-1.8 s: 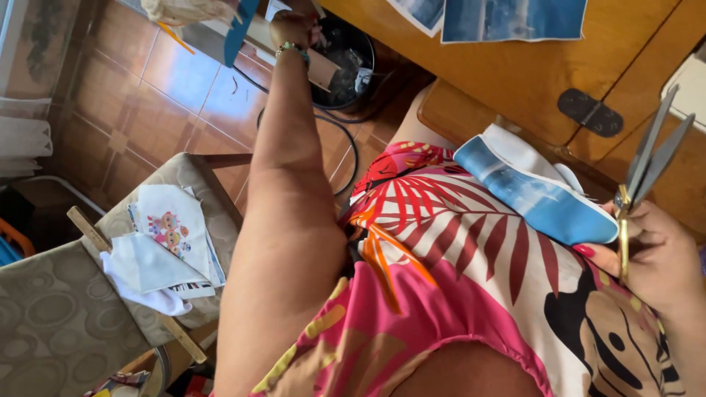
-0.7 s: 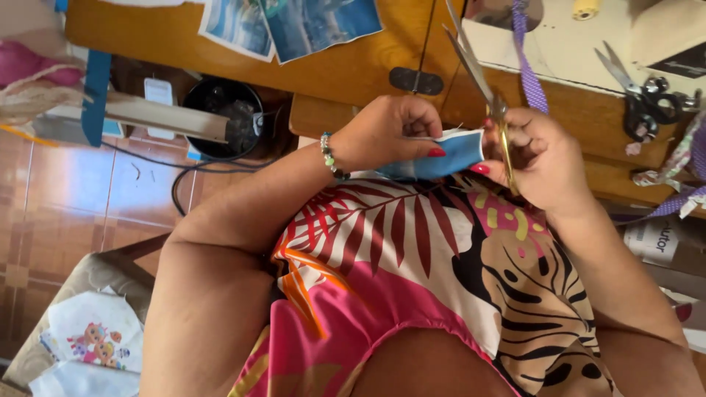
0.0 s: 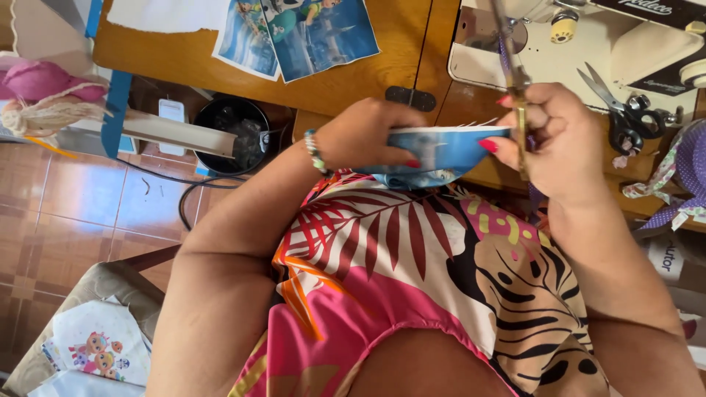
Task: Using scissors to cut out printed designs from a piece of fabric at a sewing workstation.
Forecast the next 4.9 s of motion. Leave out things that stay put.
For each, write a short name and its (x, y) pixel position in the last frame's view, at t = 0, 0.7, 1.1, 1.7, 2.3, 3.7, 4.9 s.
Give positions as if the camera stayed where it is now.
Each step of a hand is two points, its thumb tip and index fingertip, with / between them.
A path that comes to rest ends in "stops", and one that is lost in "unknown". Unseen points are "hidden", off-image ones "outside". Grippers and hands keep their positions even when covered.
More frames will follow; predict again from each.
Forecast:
gold-handled scissors: (516, 88) (518, 104) (496, 105) (479, 143) (464, 156) (463, 164) (462, 159)
blue cartoon-printed fabric piece: (436, 152) (428, 151) (442, 158) (404, 146) (401, 154) (394, 142) (395, 139)
left hand: (414, 162)/(424, 146) (437, 146)/(432, 125) (443, 122)/(446, 124) (415, 130)/(412, 122) (417, 140)/(416, 128) (404, 118)/(405, 110) (401, 108)/(399, 107)
right hand: (491, 145)/(512, 101) (474, 153)/(501, 122) (460, 154)/(483, 123) (487, 206)/(490, 159) (469, 211)/(483, 160) (485, 213)/(475, 179) (475, 209)/(468, 177)

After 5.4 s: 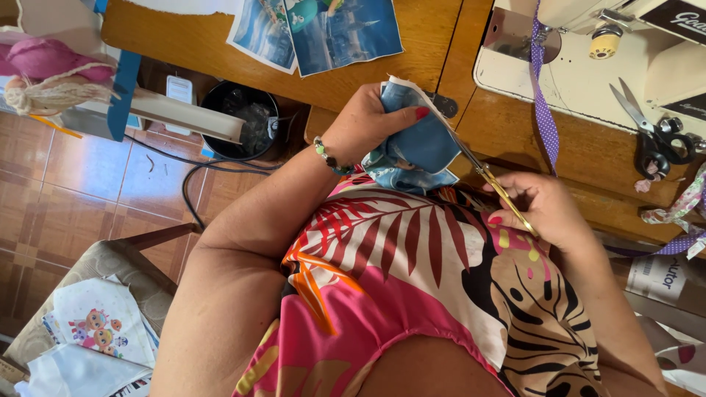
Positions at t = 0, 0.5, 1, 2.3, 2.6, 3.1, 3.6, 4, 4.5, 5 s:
gold-handled scissors: (479, 165) (473, 160) (469, 155) (468, 157) (468, 158) (470, 163) (468, 160) (472, 164) (469, 160) (464, 156)
left hand: (425, 111)/(422, 110) (425, 112)/(424, 111) (434, 121)/(430, 114) (435, 132)/(432, 124) (429, 129)/(427, 113) (427, 126)/(410, 130) (423, 127)/(409, 127) (418, 119)/(411, 120) (430, 128)/(424, 114) (431, 136)/(425, 124)
right hand: (490, 220)/(487, 187) (484, 214)/(482, 182) (473, 215)/(479, 172) (475, 214)/(479, 179) (476, 215)/(480, 181) (482, 216)/(480, 177) (484, 214)/(479, 181) (486, 213)/(481, 182) (475, 214)/(477, 180) (470, 214)/(475, 175)

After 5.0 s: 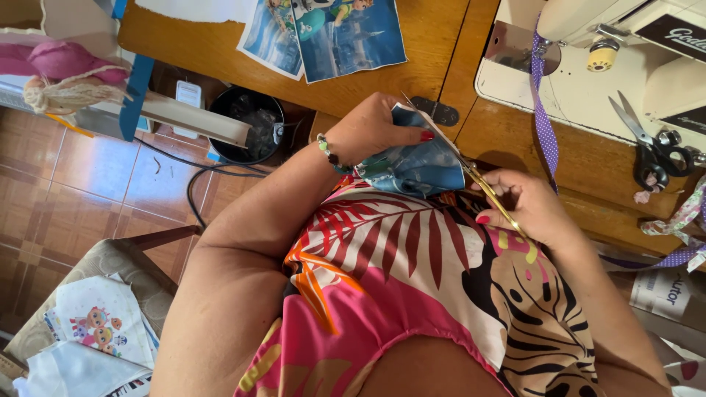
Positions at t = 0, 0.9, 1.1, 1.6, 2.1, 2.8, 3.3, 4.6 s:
left hand: (433, 142)/(427, 131) (429, 138)/(430, 131) (435, 142)/(436, 134) (417, 130)/(424, 130) (414, 124)/(422, 129) (415, 122)/(424, 124) (422, 127)/(430, 132) (426, 123)/(433, 129)

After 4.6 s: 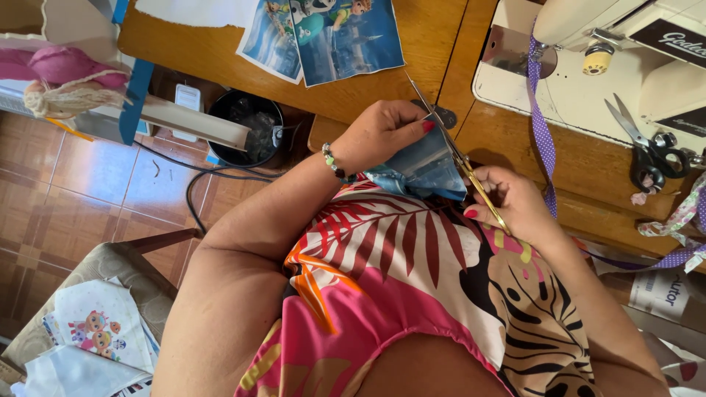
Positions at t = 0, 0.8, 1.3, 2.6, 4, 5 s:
gold-handled scissors: (461, 160) (459, 156) (460, 159) (479, 152) (504, 113) (490, 57)
blue cartoon-printed fabric piece: (424, 165) (421, 167) (423, 168) (408, 169) (408, 169) (494, 152)
left hand: (423, 126)/(430, 132) (423, 130)/(429, 137) (436, 132)/(436, 148) (246, 92)/(259, 112) (360, 150)/(348, 132) (411, 147)/(423, 143)
right hand: (462, 213)/(468, 180) (460, 207)/(464, 179) (462, 209)/(463, 181) (470, 205)/(470, 182) (493, 162)/(520, 126) (563, 107)/(574, 102)

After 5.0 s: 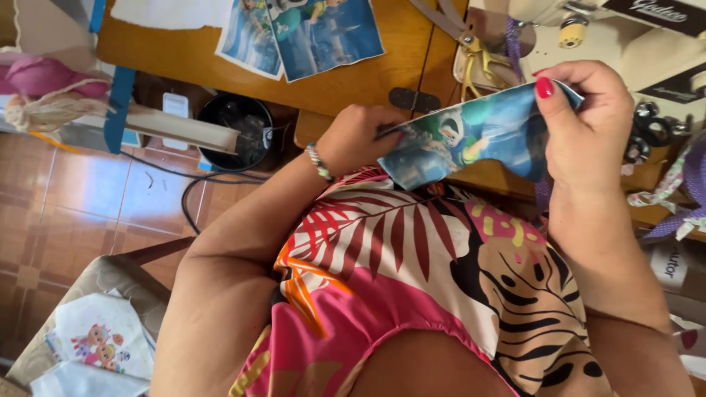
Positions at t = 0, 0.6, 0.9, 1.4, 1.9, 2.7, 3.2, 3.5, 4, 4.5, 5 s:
blue cartoon-printed fabric piece: (477, 132) (446, 134) (433, 154) (458, 128) (409, 106) (429, 133) (423, 140) (423, 136) (424, 142) (423, 142) (423, 150)
left hand: (394, 134)/(406, 129) (361, 83)/(351, 101) (421, 104)/(431, 108) (378, 125)/(381, 124) (337, 27)/(336, 35) (386, 87)/(376, 70) (406, 88)/(401, 87) (412, 57)/(400, 68) (436, 102)/(428, 87) (389, 92)/(391, 103) (421, 138)/(416, 121)
right hand: (538, 81)/(548, 75) (533, 105)/(541, 97) (453, 118)/(458, 71) (524, 66)/(531, 64) (511, 93)/(521, 76) (496, 101)/(501, 92) (492, 112)/(496, 105) (491, 115)/(496, 107) (492, 117)/(497, 107) (494, 118)/(502, 108) (487, 126)/(495, 114)

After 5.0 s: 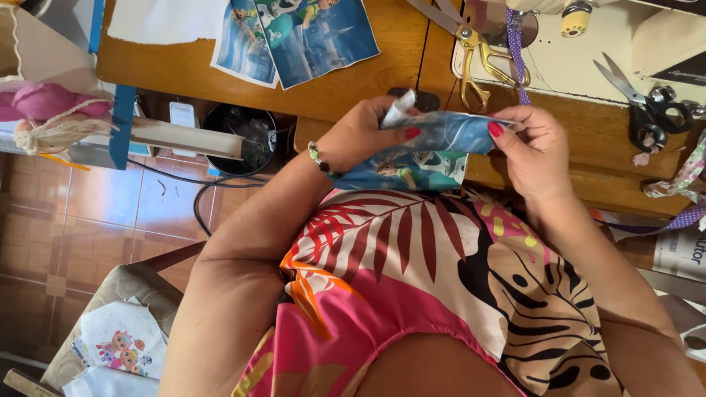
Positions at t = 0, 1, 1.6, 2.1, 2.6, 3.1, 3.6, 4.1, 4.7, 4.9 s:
gold-handled scissors: (466, 33) (466, 33) (471, 51) (477, 72) (473, 124) (511, 172) (508, 182) (490, 172) stops
blue cartoon-printed fabric piece: (425, 149) (420, 152) (417, 152) (412, 155) (413, 155) (418, 153) stops
left hand: (420, 139)/(415, 120) (421, 126)/(429, 129) (410, 132)/(414, 127) (420, 152)/(415, 145) (414, 130)/(428, 135) (425, 146)/(414, 132) (431, 156)/(437, 149) (430, 152)/(424, 143) (427, 148)/(427, 142) (427, 149)/(430, 143)
right hand: (490, 122)/(499, 109) (463, 112)/(461, 101) (475, 95)/(478, 70) (476, 143)/(482, 109) (496, 174)/(488, 139) (518, 237)/(527, 177) (519, 242)/(530, 185) (496, 230)/(511, 176) (494, 225)/(508, 175) (493, 224)/(509, 176)

